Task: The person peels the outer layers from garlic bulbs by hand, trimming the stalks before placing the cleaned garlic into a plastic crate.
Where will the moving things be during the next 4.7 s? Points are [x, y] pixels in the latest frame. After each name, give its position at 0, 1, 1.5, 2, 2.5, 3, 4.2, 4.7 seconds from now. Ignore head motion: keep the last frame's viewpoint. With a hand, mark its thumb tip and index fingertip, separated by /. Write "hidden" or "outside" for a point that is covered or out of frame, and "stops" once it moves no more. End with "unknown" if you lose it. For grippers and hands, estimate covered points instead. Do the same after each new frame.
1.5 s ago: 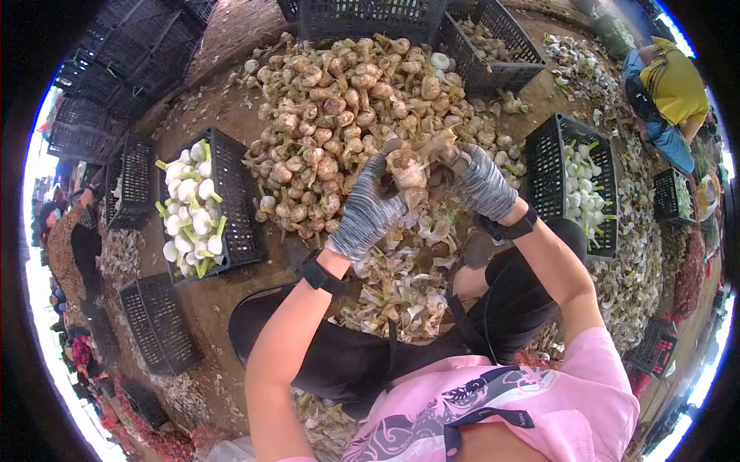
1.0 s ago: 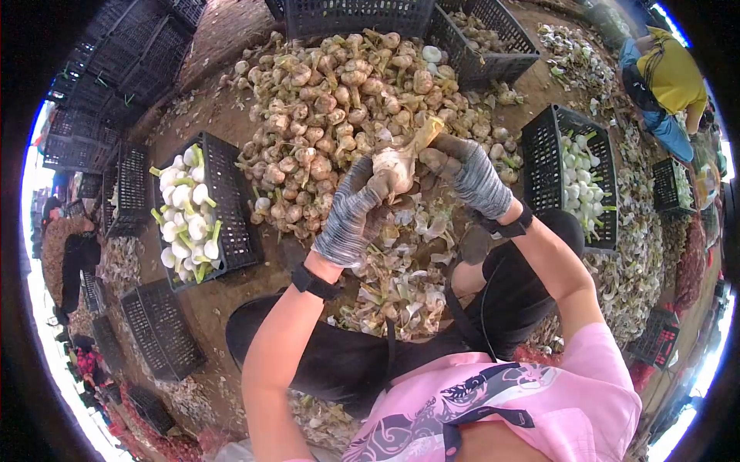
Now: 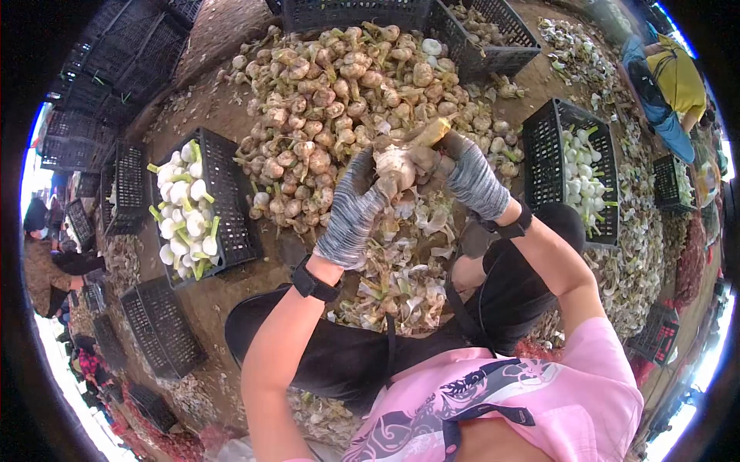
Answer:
garlic bulb with stalk: [397, 163] [385, 167] [384, 159] [377, 168] [398, 164] [396, 162] [397, 152] [397, 154]
left hand: [393, 177]/[389, 144] [356, 150]/[390, 164] [361, 141]/[397, 154] [350, 134]/[392, 153] [387, 170]/[390, 144] [412, 189]/[387, 136] [386, 163]/[383, 144] [390, 168]/[388, 148]
right hand: [423, 152]/[415, 143] [405, 165]/[404, 149] [412, 170]/[405, 159] [414, 186]/[408, 173] [461, 121]/[446, 125] [423, 179]/[427, 146] [428, 155]/[437, 136] [423, 168]/[429, 140]

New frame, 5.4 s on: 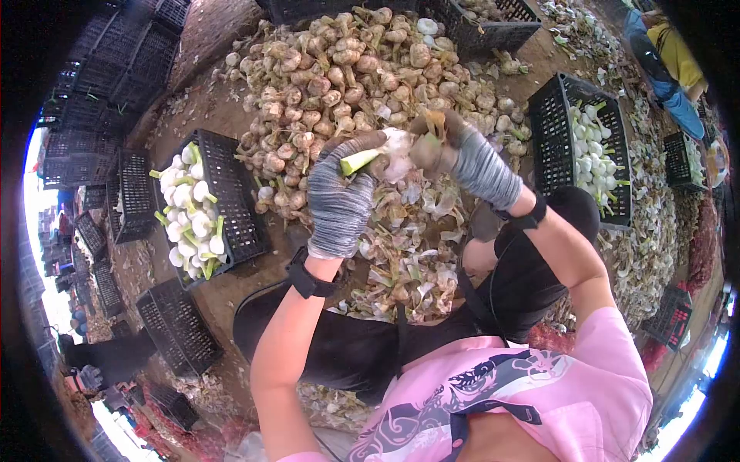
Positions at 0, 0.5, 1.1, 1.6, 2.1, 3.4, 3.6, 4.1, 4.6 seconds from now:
garlic bulb with stalk: [393, 151] [400, 150] [393, 145] [408, 157] [406, 157] [385, 145] [371, 144] [361, 144] [372, 157]
left hand: [382, 163]/[380, 143] [389, 166]/[390, 149] [387, 170]/[387, 151] [390, 178]/[386, 163] [385, 178]/[383, 163] [366, 158]/[357, 141] [346, 156]/[344, 144] [343, 150]/[350, 143] [350, 155]/[350, 149]
right hand: [419, 154]/[418, 130] [416, 144]/[419, 131] [426, 151]/[419, 131] [423, 150]/[419, 139] [429, 157]/[423, 139] [414, 162]/[411, 139] [425, 151]/[426, 136] [409, 134]/[388, 127] [376, 142]/[364, 140]

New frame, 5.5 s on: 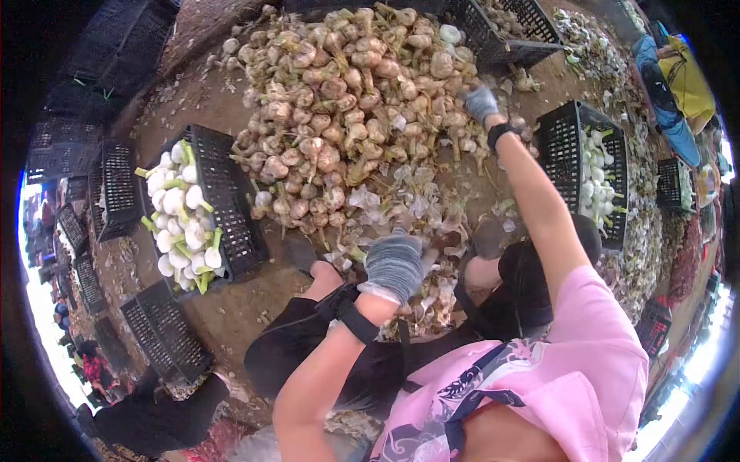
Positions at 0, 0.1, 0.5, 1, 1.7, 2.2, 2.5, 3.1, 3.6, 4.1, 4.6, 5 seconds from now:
garlic bulb with stalk: hidden hidden [452, 113] [423, 176] [423, 193] [422, 187] [433, 198] [439, 205] [435, 201] [447, 202] [417, 179] [408, 175]
left hand: [427, 255]/[410, 249] [428, 258]/[414, 245] [424, 238]/[409, 211] [442, 211]/[412, 157] [409, 190]/[434, 183] [443, 201]/[426, 175] [430, 196]/[436, 185] [428, 218]/[424, 195] [424, 203]/[412, 176] [422, 209]/[417, 186] [392, 187]/[397, 172] [388, 180]/[388, 173]
right hand: [470, 105]/[468, 99] [466, 120]/[466, 117] [438, 118]/[443, 119] [465, 169]/[453, 150] [461, 196]/[455, 176] [461, 182]/[450, 171] [469, 221]/[460, 188] [484, 158]/[470, 158] [461, 211]/[457, 181] [460, 193]/[455, 174] [453, 228]/[432, 217] [433, 178]/[436, 135]

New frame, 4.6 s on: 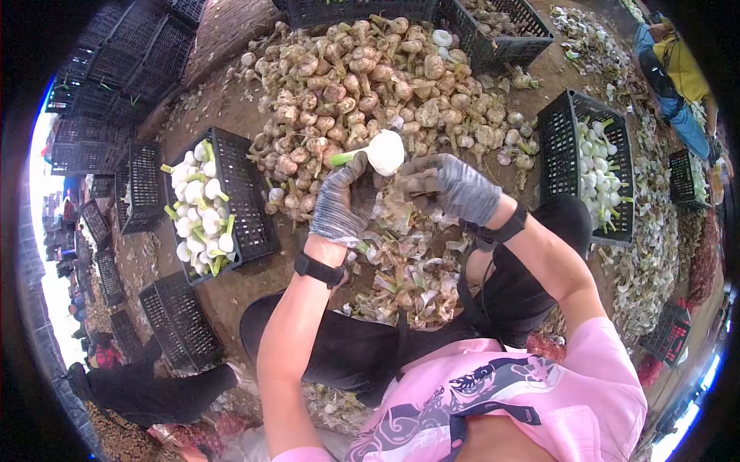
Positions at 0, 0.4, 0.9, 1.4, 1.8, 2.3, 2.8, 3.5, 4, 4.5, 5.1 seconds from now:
garlic bulb with stalk: [384, 152] [382, 153] outside hidden hidden hidden hidden hidden hidden hidden hidden
garlic bulb with stalk: hidden hidden hidden hidden [426, 89] [366, 139] [372, 163] [386, 163] [379, 153] [367, 142] [375, 141]
left hand: [361, 158]/[368, 148] [361, 156]/[363, 151] [364, 156]/[361, 149] [379, 172]/[376, 165] [381, 173]/[376, 167] [387, 160]/[354, 122] [339, 135]/[377, 144] [380, 160]/[380, 150] [353, 150]/[359, 134] [347, 144]/[361, 136] [355, 148]/[358, 145]
right hand: [408, 187]/[396, 183] [404, 155]/[409, 119] outside [424, 94]/[424, 86] [418, 93]/[416, 84] [391, 145]/[381, 128] [402, 165]/[396, 153] [417, 143]/[405, 137] [413, 181]/[402, 174] [406, 158]/[405, 146] [406, 125]/[395, 131]

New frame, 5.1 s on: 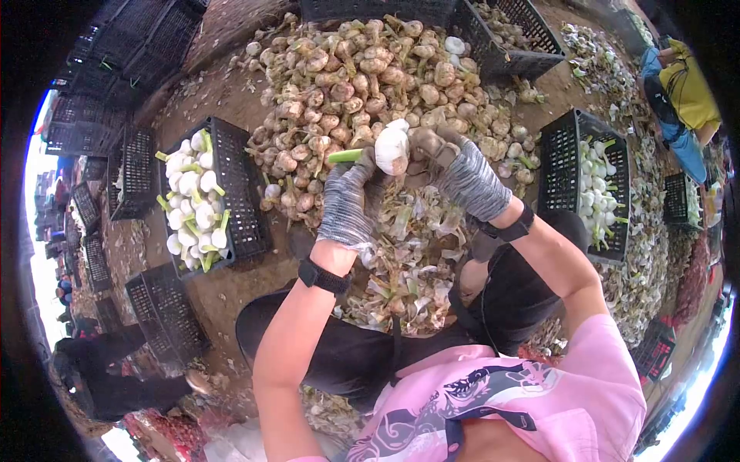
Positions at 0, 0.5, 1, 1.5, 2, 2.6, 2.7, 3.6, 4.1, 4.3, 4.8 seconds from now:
garlic bulb with stalk: [391, 149] [398, 155] [398, 147] [388, 145] [395, 157] [397, 150] [398, 148] [396, 165] [383, 173] [381, 173] [412, 99]
left hand: [369, 154]/[372, 151] [377, 158]/[379, 154] [377, 153]/[375, 149] [365, 149]/[368, 144] [371, 158]/[378, 156] [376, 155]/[380, 154] [376, 154]/[375, 153] [371, 150]/[377, 155] [373, 154]/[363, 164] [364, 151]/[362, 160] [368, 151]/[364, 152]
right hand: [428, 137]/[413, 141] [420, 149]/[415, 147] [417, 153]/[415, 135] [428, 143]/[425, 140] [414, 160]/[411, 151] [424, 147]/[417, 140] [415, 157]/[414, 142] [409, 162]/[396, 140] [395, 170]/[389, 149] [398, 179]/[390, 149] [414, 85]/[410, 89]

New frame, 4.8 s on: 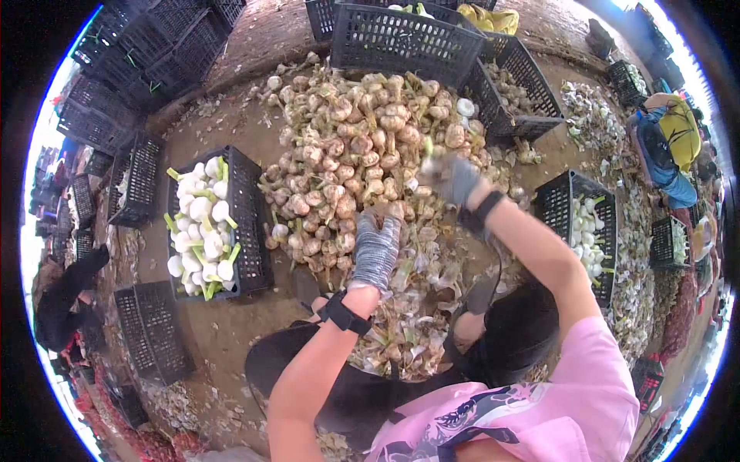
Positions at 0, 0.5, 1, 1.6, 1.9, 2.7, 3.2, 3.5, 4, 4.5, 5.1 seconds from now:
garlic bulb with stalk: hidden hidden [396, 136] [432, 216] [429, 217] [433, 225] [429, 219] [426, 229] [448, 229] [447, 249] [439, 239]
left hand: [394, 210]/[387, 211] [399, 223]/[399, 223] [386, 220]/[379, 214] [447, 244]/[425, 191] [442, 242]/[421, 195] [431, 222]/[425, 211] [424, 212]/[422, 205] [419, 213]/[413, 214] [436, 232]/[439, 218] [437, 231]/[440, 216] [425, 234]/[428, 222]
right hand: [435, 151]/[430, 153] [413, 127]/[410, 122] [405, 155]/[412, 155] [459, 208]/[449, 196] [454, 215]/[449, 202] [462, 233]/[454, 218] [461, 230]/[458, 212] [463, 228]/[453, 212] [481, 202]/[463, 202] [495, 193]/[482, 195] [462, 226]/[454, 210]

